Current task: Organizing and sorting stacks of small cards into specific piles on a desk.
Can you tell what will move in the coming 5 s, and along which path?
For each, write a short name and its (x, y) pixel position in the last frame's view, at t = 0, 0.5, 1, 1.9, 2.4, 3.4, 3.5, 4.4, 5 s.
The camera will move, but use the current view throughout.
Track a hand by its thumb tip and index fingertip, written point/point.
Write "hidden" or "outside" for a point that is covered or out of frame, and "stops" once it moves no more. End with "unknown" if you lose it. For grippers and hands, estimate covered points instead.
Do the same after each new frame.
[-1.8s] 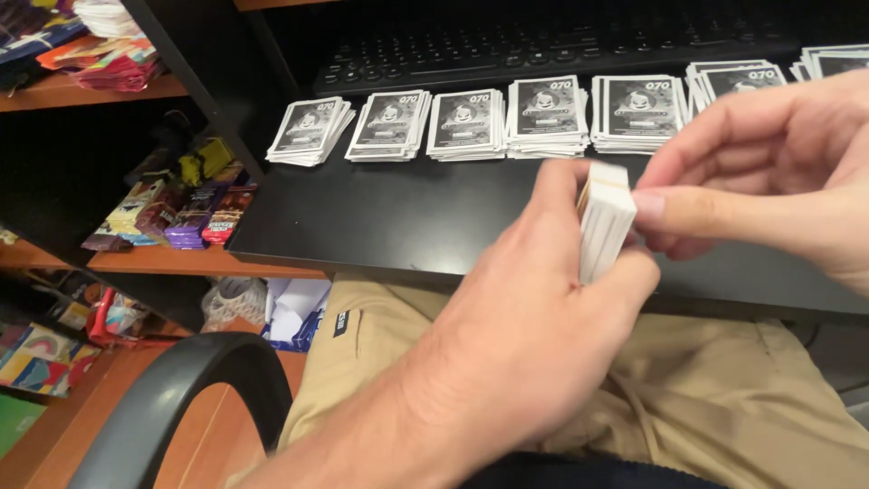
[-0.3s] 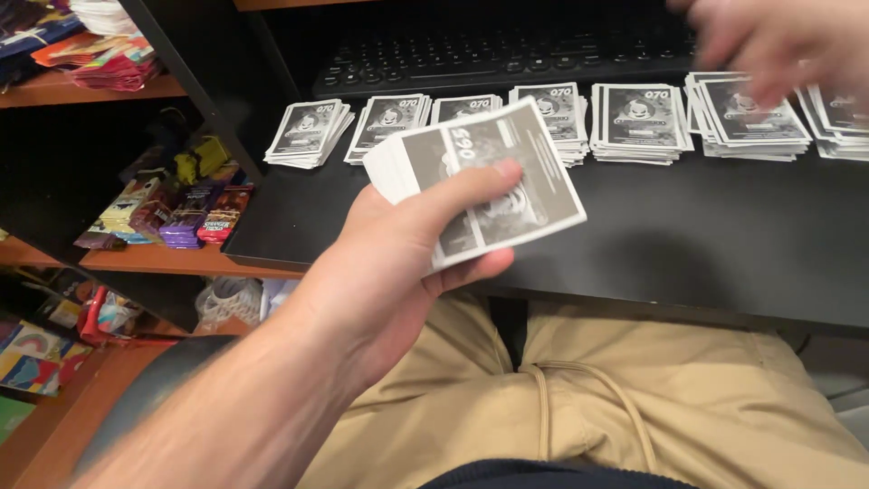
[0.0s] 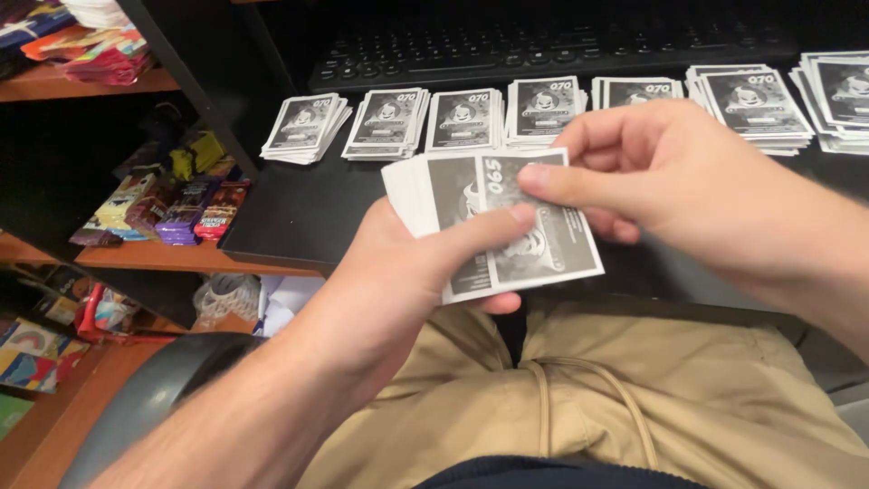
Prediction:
thick deck of numbered cards: (448, 224) (413, 253) (446, 253) (364, 275) (445, 280) (438, 276) (441, 278) (380, 267) (343, 255)
gray card numbered 065: (540, 217) (572, 212) (571, 231) (571, 231) (571, 231) (571, 231) hidden hidden hidden
gray card numbered 063: hidden (447, 248) (515, 246) (453, 246) stops
gray card numbered 066: hidden hidden (452, 252) (426, 270) (693, 215) (652, 189) stops
gray card numbered 063: hidden hidden hidden hidden (486, 279) (634, 184) (674, 141) (528, 154) (487, 145)
gray card numbered 064: hidden hidden hidden hidden hidden (529, 271) (562, 230) (497, 245) (497, 245)
gray card numbered 060: hidden hidden hidden hidden hidden (440, 272) (461, 270) (404, 262) (371, 247)
left hand: (530, 214)/(534, 174) (481, 227)/(500, 222) (506, 230)/(531, 215) (433, 255)/(442, 223) (512, 268)/(514, 247) (527, 253)/(542, 221) (504, 252)/(525, 218) (447, 250)/(461, 224) (413, 230)/(414, 196)
right hand: (520, 181)/(547, 215) (568, 191)/(570, 169) (601, 138)/(605, 142) (455, 146)/(476, 198) (683, 190)/(698, 151) (539, 208)/(515, 162) (571, 182)/(561, 136) (436, 191)/(438, 163) (392, 184)/(405, 144)

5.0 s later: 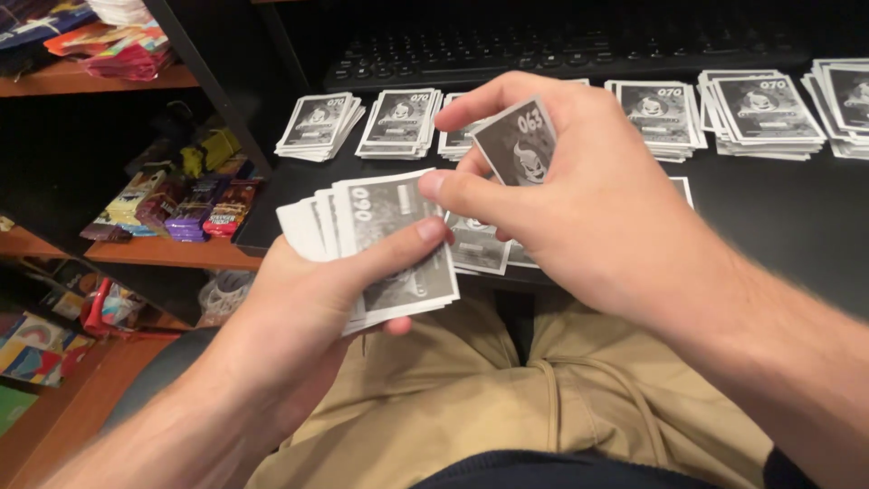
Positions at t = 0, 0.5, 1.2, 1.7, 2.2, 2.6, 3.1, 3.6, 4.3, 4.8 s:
thick deck of numbered cards: (369, 251) (342, 244) (334, 226) (424, 245) (459, 245) (433, 282) (423, 266) (414, 274) (353, 257) (300, 239)
gray card numbered 066: (679, 193) (679, 193) (679, 193) (645, 229) hidden hidden hidden hidden hidden hidden
gray card numbered 063: (519, 147) (528, 143) (531, 142) (773, 216) hidden hidden hidden hidden hidden hidden
gray card numbered 064: (533, 245) (533, 245) (533, 245) (567, 225) hidden hidden hidden hidden hidden hidden
gray card numbered 060: (398, 244) (424, 234) (467, 233) (512, 234) (574, 246) (582, 195) (502, 217) (470, 218) (357, 77) (328, 143)
left hand: (441, 228)/(441, 196) (414, 206)/(426, 180) (338, 179)/(360, 181) (461, 248)/(491, 240) (515, 241)/(526, 214) (446, 174)/(480, 224) (448, 169)/(503, 192) (456, 187)/(515, 188) (364, 230)/(394, 221) (341, 213)/(344, 192)
right hand: (422, 182)/(435, 144) (443, 193)/(454, 140) (480, 208)/(476, 146) (666, 239)/(676, 190) (568, 331)/(563, 193) (597, 229)/(532, 188) (673, 218)/(617, 163) unknown

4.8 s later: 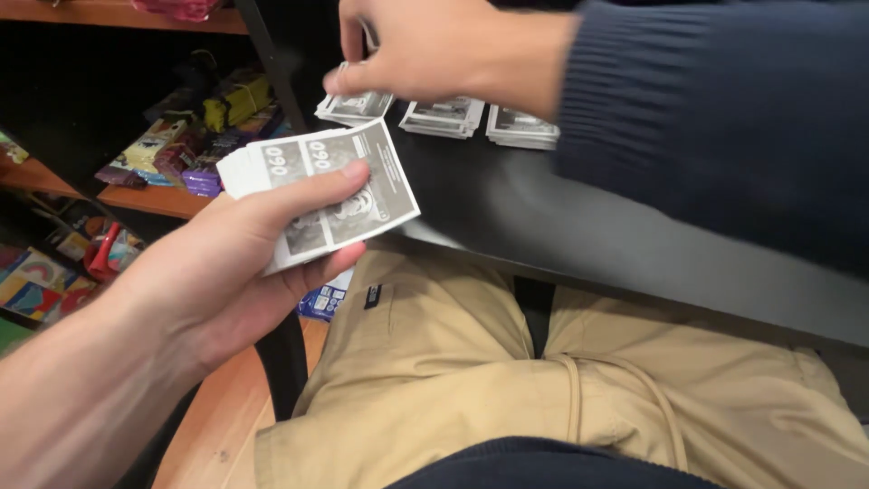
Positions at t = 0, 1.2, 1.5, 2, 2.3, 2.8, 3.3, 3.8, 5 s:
thick deck of numbered cards: (319, 194) (428, 229) (476, 216) (488, 234) (475, 266) (395, 208) (452, 219) (494, 246) (613, 239)
gray card numbered 068: hidden (645, 213) (665, 271) (665, 271) (665, 271) (665, 271) (690, 231) hidden hidden
gray card numbered 060: hidden (468, 230) (556, 221) (759, 202) (826, 173) (575, 133) (750, 165) (721, 236) outside
gray card numbered 061: hidden hidden (509, 195) (656, 221) (700, 231) (528, 204) (574, 167) stops
left hand: (364, 172)/(368, 152) (477, 224)/(500, 204) (566, 219)/(566, 180) (597, 238)/(598, 211) (538, 259)/(560, 254) (454, 199)/(473, 180) (505, 207)/(516, 192) (591, 242)/(587, 206) (705, 243)/(687, 203)
right hand: (330, 99)/(366, 71) (608, 182)/(622, 173) (625, 152)/(617, 127) (618, 207)/(604, 191) (689, 202)/(699, 153) (550, 177)/(543, 136) (653, 214)/(652, 154) (604, 192)/(571, 225) (757, 247)/(726, 175)

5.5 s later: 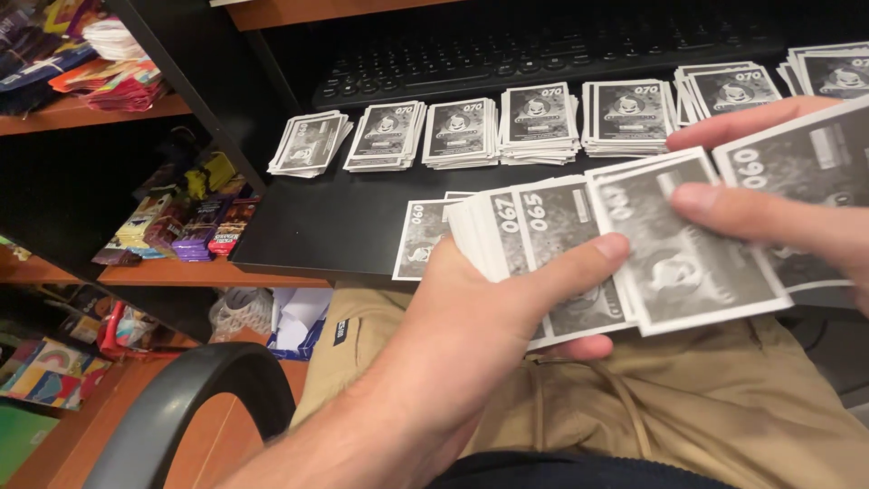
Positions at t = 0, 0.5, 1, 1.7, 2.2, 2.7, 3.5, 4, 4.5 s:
thick deck of numbered cards: (536, 262) (487, 266) (383, 281) (345, 250) (314, 244) (341, 251) (407, 247) (395, 266) (310, 246)
gray card numbered 060: (808, 190) (673, 164) (501, 167) (470, 32) (373, 74) (496, 133) (621, 163) (718, 135) (458, 135)
gray card numbered 060: (421, 238) (421, 238) (450, 223) (422, 95) (368, 132) (364, 139) stops
gray card numbered 065: (570, 255) hidden hidden (348, 246) (315, 242) (428, 220) (465, 237) (490, 249) (490, 249)
gray card numbered 067: hidden hidden hidden hidden hidden (334, 252) (493, 233) (617, 233) (617, 233)
gray card numbered 060: hidden hidden hidden hidden hidden hidden hidden (437, 256) (399, 216)
gray card numbered 069: hidden hidden hidden hidden hidden hidden (388, 229) (364, 265) (305, 245)
left hand: (620, 245)/(611, 201) (542, 294)/(541, 242) (435, 274)/(439, 244) (377, 222)/(391, 201) (337, 219)/(357, 199) (375, 229)/(399, 210) (484, 223)/(485, 188) (424, 243)/(442, 226) (354, 225)/(371, 197)
right hand: (677, 204)/(674, 148) (604, 207)/(611, 182) (456, 205)/(451, 179) (436, 76)/(430, 49) (378, 121)/(379, 104) (438, 191)/(435, 155) (529, 190)/(535, 143) (609, 188)/(620, 130) (417, 182)/(426, 138)

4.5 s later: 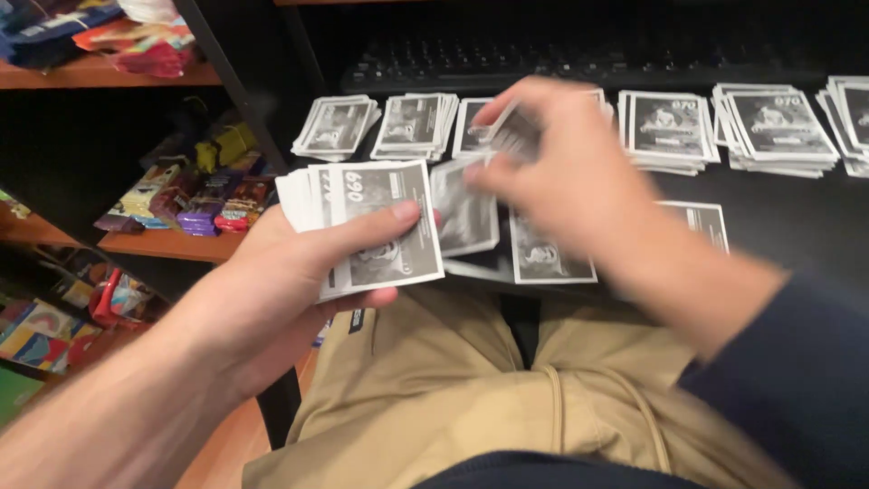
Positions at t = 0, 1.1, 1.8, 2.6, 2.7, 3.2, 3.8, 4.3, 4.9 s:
thick deck of numbered cards: (364, 228) (588, 287) (557, 260) (443, 242) (437, 239) (543, 260) (590, 294) (590, 276) (603, 288)
gray card numbered 067: (695, 227) (695, 227) (695, 227) (695, 227) (695, 227) (695, 227) (672, 263) (695, 260) hidden
gray card numbered 060: (464, 206) (481, 211) (481, 211) (481, 211) (487, 200) hidden hidden (659, 265) (655, 259)
gray card numbered 069: (387, 224) hidden hidden (784, 241) (784, 241) (784, 241) (784, 241) (716, 255) hidden
gray card numbered 067: hidden (616, 286) (742, 236) (592, 152) (587, 158) (863, 127) (847, 221) (816, 231) (748, 243)
gray card numbered 062: hidden hidden (618, 256) (550, 237) (546, 241) (580, 235) hidden hidden hidden
left hand: (415, 211)/(426, 185) (642, 276)/(629, 270) (619, 248)/(620, 223) (466, 262)/(448, 243) (465, 241)/(458, 235) (564, 324)/(544, 241) (603, 334)/(601, 276) (613, 329)/(592, 254) (609, 300)/(592, 273)

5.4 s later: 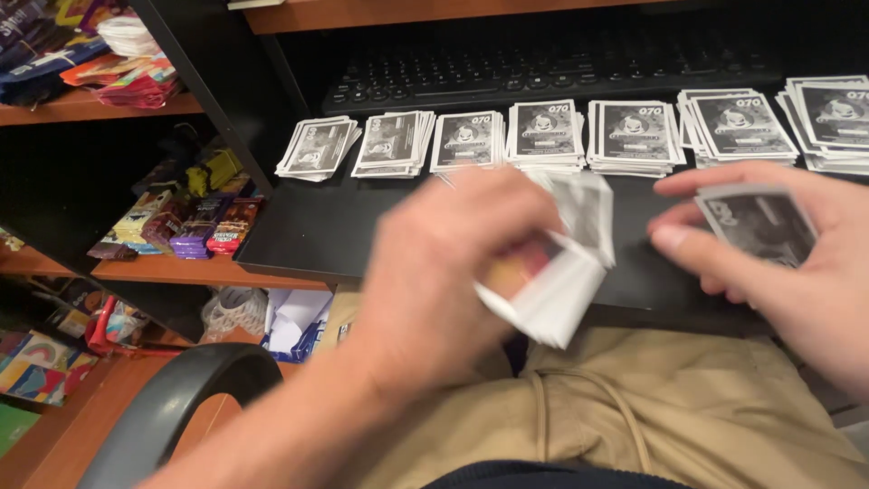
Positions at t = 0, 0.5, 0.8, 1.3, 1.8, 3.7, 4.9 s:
thick deck of numbered cards: (540, 285) (452, 134) (457, 133) (525, 228) (475, 237) (481, 288) (423, 267)
gray card numbered 060: (573, 215) (480, 147) (475, 145) (467, 142) stops
gray card numbered 067: (758, 224) (743, 218) (762, 232) (692, 204) (680, 183) hidden hidden
gray card numbered 066: hidden hidden hidden (565, 228) (584, 229) (613, 239) hidden
left hand: (541, 250)/(559, 240) (452, 135)/(462, 128) (472, 153)/(467, 137) (573, 225)/(582, 192) (514, 226)/(513, 202) (520, 267)/(542, 249) (463, 249)/(493, 216)
right hand: (658, 239)/(653, 199) (661, 220)/(647, 202) (688, 196)/(656, 190) (606, 183)/(606, 164) (584, 207)/(597, 148) unknown

